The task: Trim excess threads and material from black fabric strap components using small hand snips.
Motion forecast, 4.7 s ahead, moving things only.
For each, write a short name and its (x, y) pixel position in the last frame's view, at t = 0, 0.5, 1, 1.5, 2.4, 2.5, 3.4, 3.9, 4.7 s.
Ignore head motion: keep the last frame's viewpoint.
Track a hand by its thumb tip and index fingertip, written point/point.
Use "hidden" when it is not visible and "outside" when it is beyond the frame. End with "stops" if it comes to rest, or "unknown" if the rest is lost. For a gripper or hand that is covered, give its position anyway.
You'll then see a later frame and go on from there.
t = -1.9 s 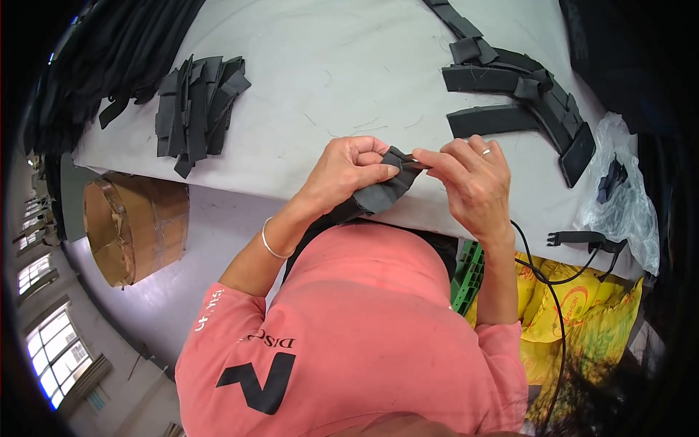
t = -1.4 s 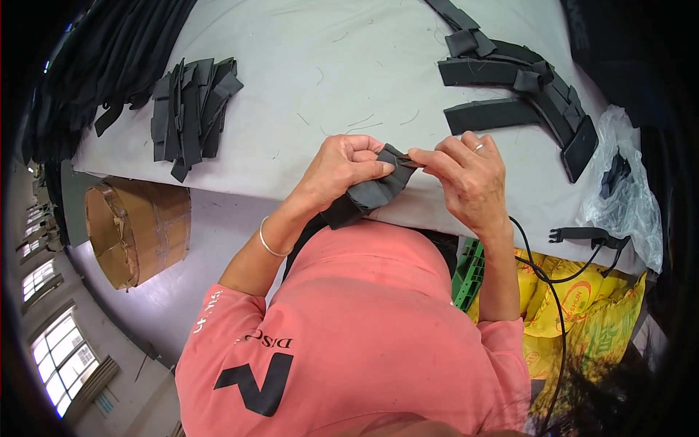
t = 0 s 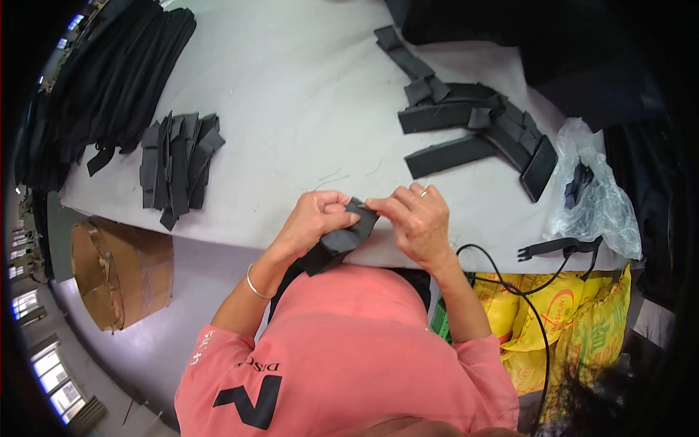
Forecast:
black fabric strap piece: (339, 239) (339, 218) (371, 170) (371, 135) (371, 115) (370, 112) (355, 89) stops
small thread snips with yellow cord: (368, 206) (399, 171) (419, 157) (422, 166) hidden hidden hidden hidden hidden
large black fabric bag: (459, 20) (459, 20) (459, 20) (459, 20) (459, 20) (459, 20) (459, 20) outside outside
left hand: (354, 217)/(355, 213) (357, 181)/(359, 185) (381, 128)/(385, 140) (384, 103)/(384, 113) (379, 90)/(378, 99) (381, 87)/(375, 95) (345, 71)/(348, 58) unknown
right hand: (390, 210)/(376, 204) (390, 178)/(386, 163) (414, 162)/(414, 147) (417, 171)/(419, 158) unknown

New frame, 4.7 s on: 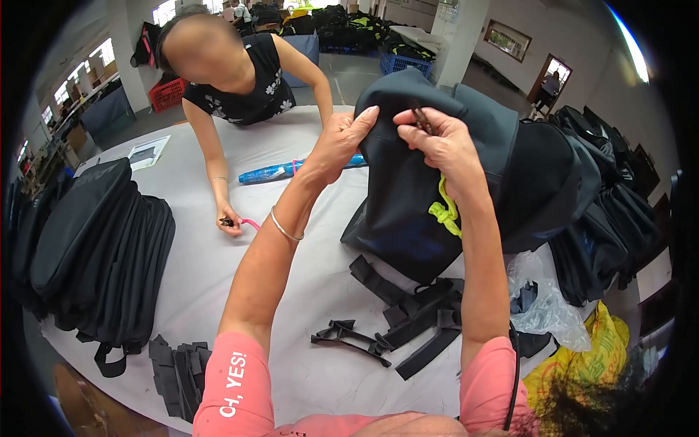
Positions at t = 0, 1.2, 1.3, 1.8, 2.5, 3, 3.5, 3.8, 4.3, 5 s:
small thread snips with yellow cord: (422, 120) (396, 135) (395, 133) (408, 134) (404, 141) (408, 139) (385, 162) (406, 143) (408, 140) (392, 156)
large black fabric bag: (435, 175) (423, 178) (422, 178) (431, 175) (427, 178) (422, 180) stops
left hand: (377, 106)/(376, 140) (370, 118)/(378, 145) (367, 119)/(375, 147) (383, 155)/(356, 104) (384, 161)/(368, 120) (385, 158)/(370, 114) (388, 162)/(374, 114) (388, 162)/(376, 109) stops
right hand: (402, 127)/(400, 121) (382, 147)/(383, 143) (383, 147)/(384, 143) (393, 143)/(391, 136) (389, 145)/(393, 146) (392, 145)/(394, 140) (392, 157)/(397, 147) (392, 150)/(397, 141) (398, 144)/(399, 138) (391, 162)/(396, 146)

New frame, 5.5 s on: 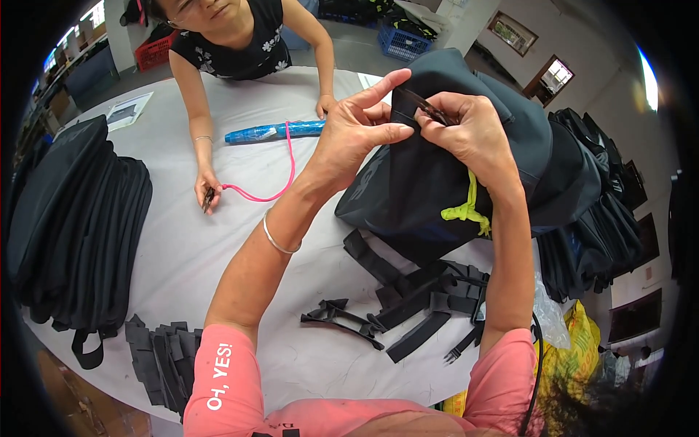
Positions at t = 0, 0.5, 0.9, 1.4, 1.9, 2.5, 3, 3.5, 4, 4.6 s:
small thread snips with yellow cord: (428, 109) (422, 105) (423, 101) (415, 101) (413, 108) (438, 128) (429, 131) (438, 139) (439, 128) (437, 138)
left hand: (409, 133)/(401, 74) (402, 115)/(395, 74) (397, 112)/(394, 70) (392, 112)/(389, 73) (395, 116)/(391, 73) (397, 111)/(390, 70) (403, 111)/(393, 69) (402, 111)/(393, 72) (401, 112)/(392, 72) (398, 116)/(391, 75)
right hand: (422, 123)/(424, 122) (414, 120)/(418, 123) (416, 116)/(416, 122) (408, 117)/(412, 121) (413, 127)/(415, 124) (433, 133)/(431, 110) (435, 139)/(425, 117) (430, 143)/(417, 120) (434, 135)/(430, 104) (432, 148)/(435, 106)

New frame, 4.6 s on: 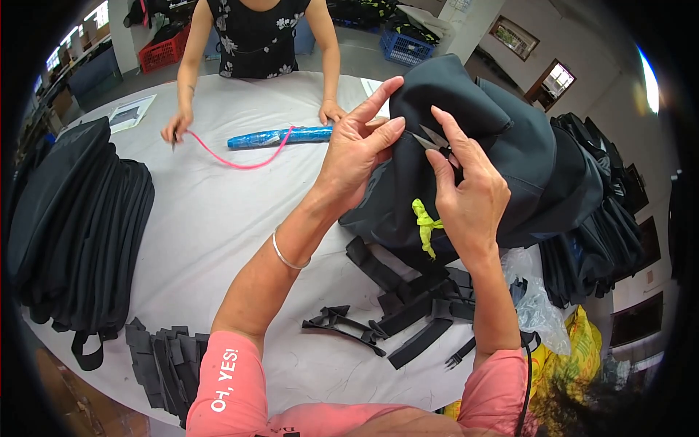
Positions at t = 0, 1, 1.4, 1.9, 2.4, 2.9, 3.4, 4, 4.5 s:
small thread snips with yellow cord: (440, 145) (430, 146) (428, 148) (439, 154) (445, 157) (449, 134) (474, 268) (485, 353) (496, 369)
large black fabric bag: (446, 163) (446, 161) (447, 161) (450, 162) (449, 163) (450, 158) (494, 173) stops
left hand: (402, 123)/(395, 82) (404, 124)/(393, 83) (404, 124)/(393, 82) (406, 125)/(395, 83) (404, 127)/(394, 86) (393, 117)/(383, 80) (419, 153)/(424, 92) (304, 332)/(308, 314) (321, 321)/(313, 297)
right hand: (436, 156)/(439, 113) (436, 157)/(427, 130) (435, 158)/(427, 130) (438, 160)/(425, 133) (444, 159)/(427, 132) (447, 145)/(446, 109) (459, 270)/(473, 242) (478, 357)/(482, 336) (487, 370)/(493, 355)

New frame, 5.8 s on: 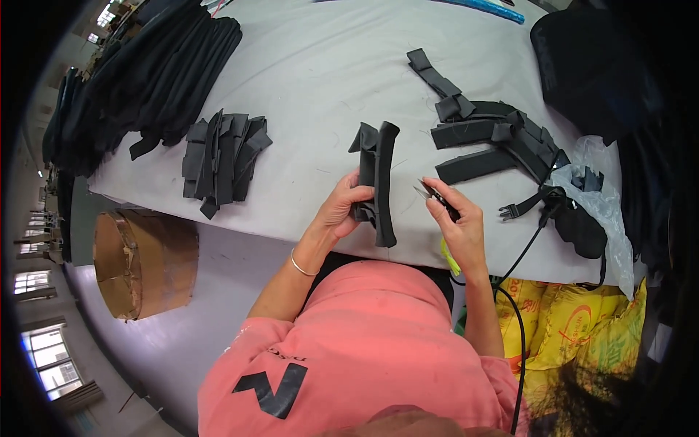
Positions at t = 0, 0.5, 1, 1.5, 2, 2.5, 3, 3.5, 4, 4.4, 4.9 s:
black fabric strap piece: (377, 184) (393, 183) (398, 178) (402, 179) (390, 169) (390, 168) (397, 170) (387, 184) (386, 184) (377, 171) (377, 168)
small thread snips with yellow cord: (439, 200) (433, 202) (428, 208) (418, 229) (420, 192) (431, 190) (403, 196) (390, 211) (425, 190) (417, 204) (408, 206)
left hand: (374, 190)/(381, 170) (381, 180)/(378, 153) (384, 184)/(381, 149) (394, 197)/(379, 146) (395, 199)/(383, 137) (382, 198)/(380, 137) (383, 204)/(390, 147) (371, 185)/(374, 153) (385, 201)/(375, 156) (379, 183)/(368, 144) (379, 180)/(372, 146)
right hand: (428, 203)/(426, 181) (421, 204)/(418, 183) (413, 212)/(415, 204) (419, 226)/(413, 217) (423, 198)/(420, 183) (430, 197)/(429, 186) (411, 200)/(401, 189) (393, 214)/(392, 205) (420, 192)/(419, 182) (415, 208)/(414, 192) (410, 213)/(407, 195)

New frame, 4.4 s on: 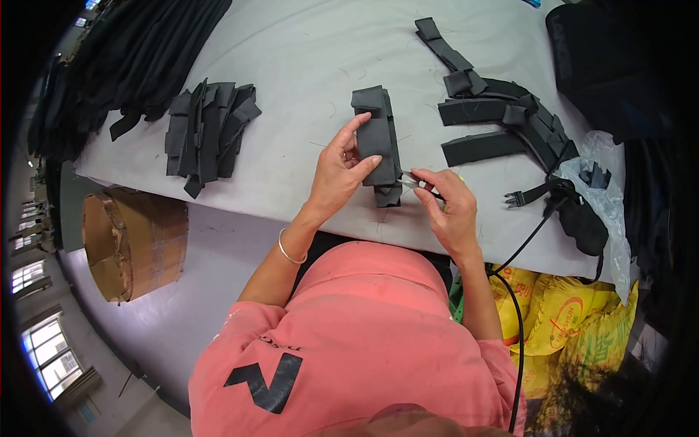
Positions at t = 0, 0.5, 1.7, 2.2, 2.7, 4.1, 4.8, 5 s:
black fabric strap piece: (378, 146) (379, 144) (386, 155) (382, 146) (379, 143) (380, 144) (394, 150) (382, 152)
small thread snips with yellow cord: (421, 185) (411, 187) (446, 159) (416, 182) (412, 179) (396, 188) (430, 179) (428, 180)
left hand: (379, 159)/(369, 116) (381, 157)/(374, 119) (387, 166)/(386, 135) (384, 153)/(382, 125) (381, 150)/(377, 128) (384, 153)/(381, 135) (381, 159)/(396, 130) (380, 142)/(385, 143)
right hand: (419, 190)/(418, 172) (413, 194)/(411, 175) (447, 169)/(445, 144) (419, 187)/(414, 171) (418, 186)/(417, 169) (404, 193)/(406, 184) (407, 183)/(415, 148) (404, 184)/(415, 146)

